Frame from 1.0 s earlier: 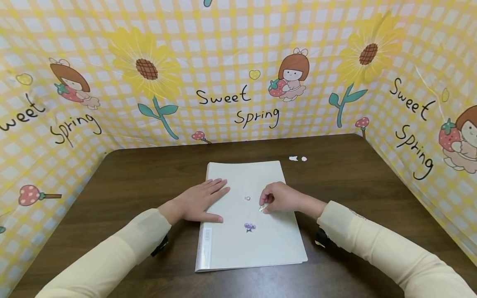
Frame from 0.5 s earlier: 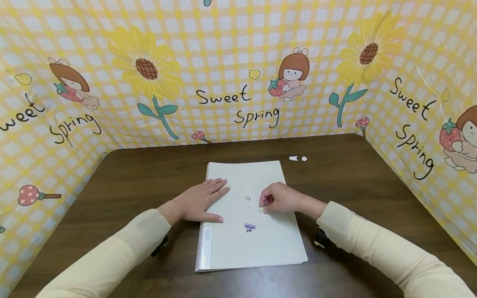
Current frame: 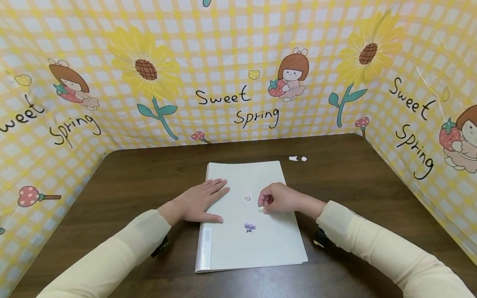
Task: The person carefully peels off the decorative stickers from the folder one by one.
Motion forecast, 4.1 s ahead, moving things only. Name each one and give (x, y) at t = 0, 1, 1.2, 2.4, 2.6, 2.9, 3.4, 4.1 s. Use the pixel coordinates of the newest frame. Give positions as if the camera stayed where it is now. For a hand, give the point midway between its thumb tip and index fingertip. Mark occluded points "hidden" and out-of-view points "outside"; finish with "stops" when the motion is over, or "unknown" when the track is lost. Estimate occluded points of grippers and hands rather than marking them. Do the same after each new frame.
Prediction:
pale green cartoon sticker: (262, 208) (262, 204) (263, 203) (284, 177) (289, 173) (294, 169) (305, 161) (313, 155)
right hand: (254, 209) (256, 204) (256, 202) (278, 177) (283, 173) (288, 170) (298, 161) (306, 156)

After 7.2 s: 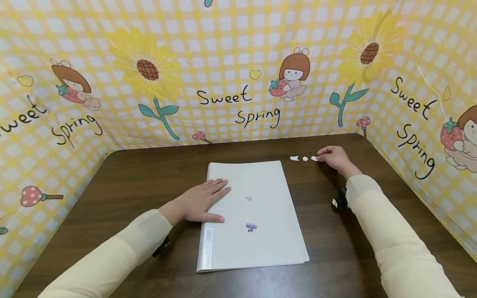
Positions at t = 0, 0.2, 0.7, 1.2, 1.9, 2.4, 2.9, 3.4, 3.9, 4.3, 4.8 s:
right hand: (308, 156) (306, 156) (291, 161) (273, 167) (248, 187) (239, 194) (238, 197) stops

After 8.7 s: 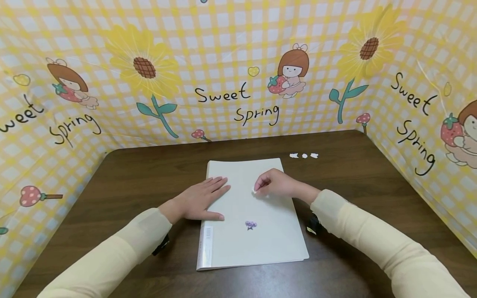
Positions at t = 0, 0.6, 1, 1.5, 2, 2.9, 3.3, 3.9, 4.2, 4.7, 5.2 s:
small round pink sticker: (254, 192) (272, 176) (288, 167) (306, 161) (318, 155) (324, 154) stops
right hand: (248, 192) (266, 178) (281, 168) (298, 161) (310, 155) (315, 154) (315, 155) (315, 156) (315, 156) (315, 156) (317, 153)

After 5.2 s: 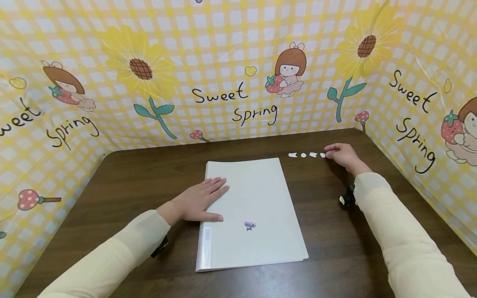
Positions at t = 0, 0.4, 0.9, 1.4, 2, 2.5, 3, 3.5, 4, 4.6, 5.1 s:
right hand: (316, 153) (309, 155) (288, 164) (265, 181) (244, 206) (238, 222) (239, 226) (239, 227) (241, 228) (240, 227) (240, 223)

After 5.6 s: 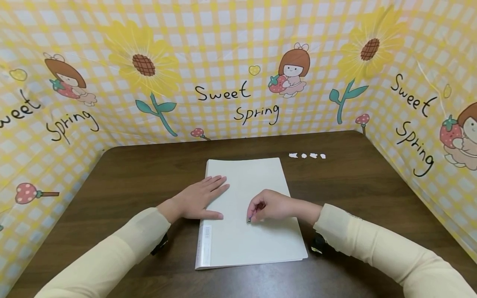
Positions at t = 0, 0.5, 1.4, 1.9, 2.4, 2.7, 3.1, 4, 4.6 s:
purple bouquet sticker: (249, 219) (256, 210) (284, 179) (300, 165) (318, 158) (327, 154) (333, 153) stops
right hand: (243, 218) (249, 206) (274, 179) (291, 165) (308, 159) (318, 155) (322, 153) stops

